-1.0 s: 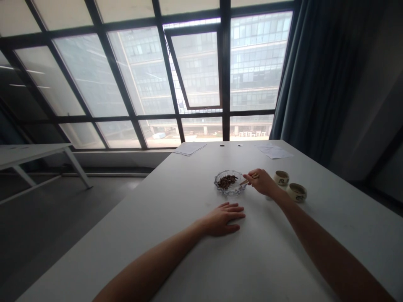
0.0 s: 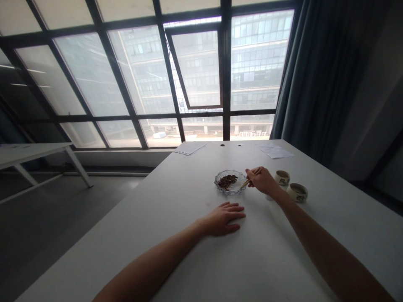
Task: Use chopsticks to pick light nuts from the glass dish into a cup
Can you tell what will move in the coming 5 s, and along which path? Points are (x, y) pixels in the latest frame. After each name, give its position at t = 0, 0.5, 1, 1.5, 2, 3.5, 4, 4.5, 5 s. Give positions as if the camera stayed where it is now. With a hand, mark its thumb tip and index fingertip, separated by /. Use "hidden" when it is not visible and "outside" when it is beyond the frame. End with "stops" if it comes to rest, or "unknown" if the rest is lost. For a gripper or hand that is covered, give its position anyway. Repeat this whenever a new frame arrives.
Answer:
pair of wooden chopsticks: (249, 180) (237, 176) (232, 175) (233, 175) (239, 175) (240, 179) (242, 177) (244, 177) (280, 162)
right hand: (243, 170)/(246, 180) (234, 166)/(238, 175) (226, 169)/(231, 175) (227, 167)/(231, 176) (232, 169)/(236, 176) (236, 173)/(239, 180) (235, 171)/(241, 177) (238, 166)/(243, 176) (277, 150)/(278, 160)

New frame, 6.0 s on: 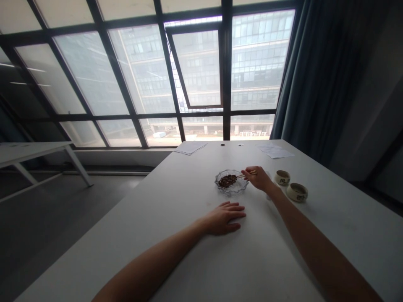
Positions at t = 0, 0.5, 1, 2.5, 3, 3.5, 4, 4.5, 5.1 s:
pair of wooden chopsticks: (245, 175) (255, 166) (273, 165) (275, 163) (261, 164) (243, 176) (243, 176) (274, 163) (252, 171)
right hand: (241, 171)/(248, 179) (252, 159)/(256, 169) (268, 156)/(271, 164) (270, 155)/(272, 163) (256, 158)/(259, 165) (239, 173)/(244, 180) (239, 171)/(246, 180) (269, 156)/(271, 164) (246, 166)/(249, 173)

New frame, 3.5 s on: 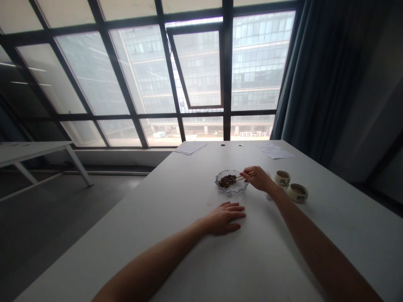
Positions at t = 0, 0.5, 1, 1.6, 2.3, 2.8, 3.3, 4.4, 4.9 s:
pair of wooden chopsticks: (244, 176) (244, 176) (274, 163) (252, 171) (246, 176) (267, 163) (274, 162) (246, 173) (276, 163)
right hand: (240, 173)/(245, 180) (240, 171)/(246, 180) (270, 156)/(271, 164) (247, 166)/(250, 173) (241, 169)/(245, 178) (263, 152)/(264, 162) (266, 151)/(268, 161) (242, 167)/(249, 177) (272, 155)/(275, 164)

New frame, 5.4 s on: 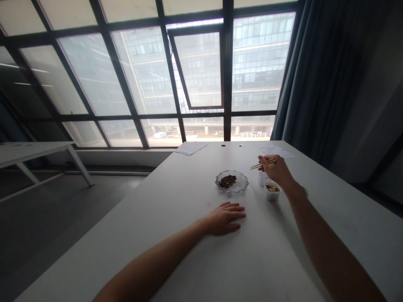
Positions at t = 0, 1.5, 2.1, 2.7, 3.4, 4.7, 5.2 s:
pair of wooden chopsticks: (262, 164) (273, 164) (252, 167) (243, 176) (259, 164) (243, 177) (251, 169)
right hand: (257, 157)/(259, 165) (269, 155)/(271, 163) (247, 163)/(251, 170) (239, 173)/(247, 181) (256, 157)/(260, 167) (239, 172)/(244, 180) (247, 162)/(250, 171)

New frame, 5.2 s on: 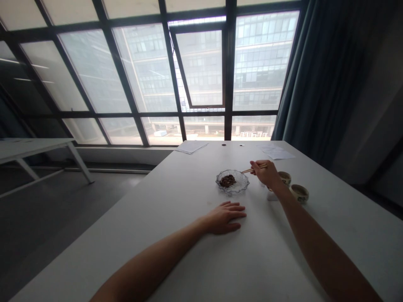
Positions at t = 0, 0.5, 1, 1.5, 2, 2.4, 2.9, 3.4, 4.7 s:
pair of wooden chopsticks: (253, 169) (275, 164) (247, 174) (246, 174) (249, 175) (250, 175) (262, 165) hidden (274, 161)
right hand: (249, 161)/(252, 171) (270, 155)/(273, 165) (242, 167)/(246, 175) (243, 166)/(245, 175) (244, 166)/(248, 174) (244, 168)/(248, 175) (259, 155)/(260, 164) unknown

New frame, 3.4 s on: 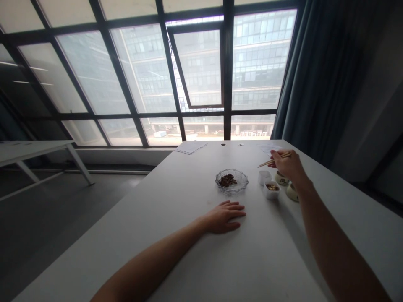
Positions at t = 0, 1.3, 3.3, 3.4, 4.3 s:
pair of wooden chopsticks: hidden (274, 159) (276, 161) (275, 162) (247, 175)

